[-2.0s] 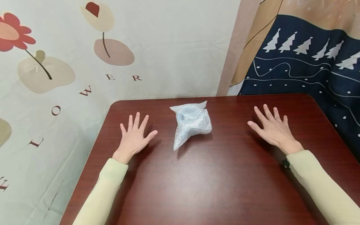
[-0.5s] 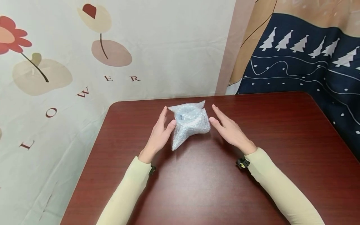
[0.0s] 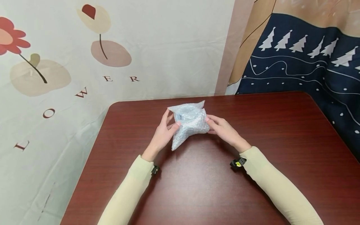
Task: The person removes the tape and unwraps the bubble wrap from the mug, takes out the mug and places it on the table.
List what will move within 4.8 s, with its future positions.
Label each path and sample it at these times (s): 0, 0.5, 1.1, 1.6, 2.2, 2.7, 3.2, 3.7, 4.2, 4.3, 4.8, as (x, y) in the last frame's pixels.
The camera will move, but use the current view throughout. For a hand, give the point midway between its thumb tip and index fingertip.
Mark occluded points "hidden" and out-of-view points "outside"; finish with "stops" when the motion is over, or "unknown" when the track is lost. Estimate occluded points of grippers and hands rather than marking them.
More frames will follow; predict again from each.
clear bubble wrap sheet: (190, 123) (193, 125) (197, 128) stops
light blue mug: (188, 119) (192, 122) (196, 124) stops
left hand: (169, 115) (174, 117) (177, 118) (189, 129) stops
right hand: (199, 118) (202, 124) (206, 127) (211, 124) (201, 134) (196, 136) stops

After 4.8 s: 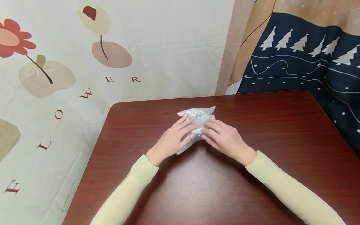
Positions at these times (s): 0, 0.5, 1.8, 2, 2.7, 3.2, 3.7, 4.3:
right hand: (198, 133) (207, 135) (205, 131) (203, 131) (202, 131) (206, 132) (209, 129) (204, 132)

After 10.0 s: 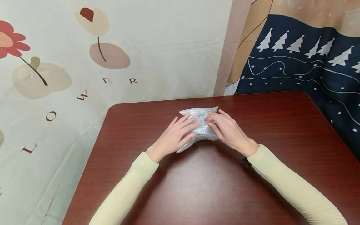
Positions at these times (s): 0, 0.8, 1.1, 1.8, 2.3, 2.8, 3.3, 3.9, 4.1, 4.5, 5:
strip of clear tape: hidden hidden (207, 113) (209, 100) (209, 93) (206, 89) stops
left hand: (192, 130) (191, 133) (191, 133) (191, 133) (191, 133) (191, 133) (191, 133) (191, 133) (190, 131) (184, 116) (184, 116)
right hand: (202, 124) (203, 122) (205, 117) (209, 99) (209, 90) (213, 82) (212, 108) (206, 119) stops

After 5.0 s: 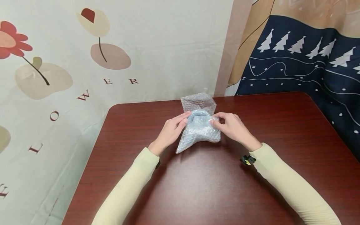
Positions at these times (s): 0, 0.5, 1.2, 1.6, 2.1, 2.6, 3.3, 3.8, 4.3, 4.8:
clear bubble wrap sheet: (200, 125) (199, 125) (200, 125) (200, 126) (200, 127) (200, 128) (199, 133) (200, 137) (200, 140) (200, 141)
right hand: (207, 120) (208, 120) (212, 122) (214, 125) (216, 130) (215, 136) (215, 150) (216, 161) (218, 167) (211, 155)

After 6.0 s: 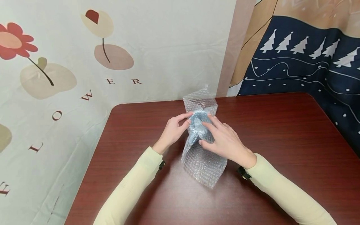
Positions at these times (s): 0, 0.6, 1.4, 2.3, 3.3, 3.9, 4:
clear bubble wrap sheet: (201, 142) (202, 143) (206, 144) (210, 143) (214, 143) stops
right hand: (196, 132) (201, 132) (216, 128) (226, 128) (243, 122) (247, 126) (248, 128)

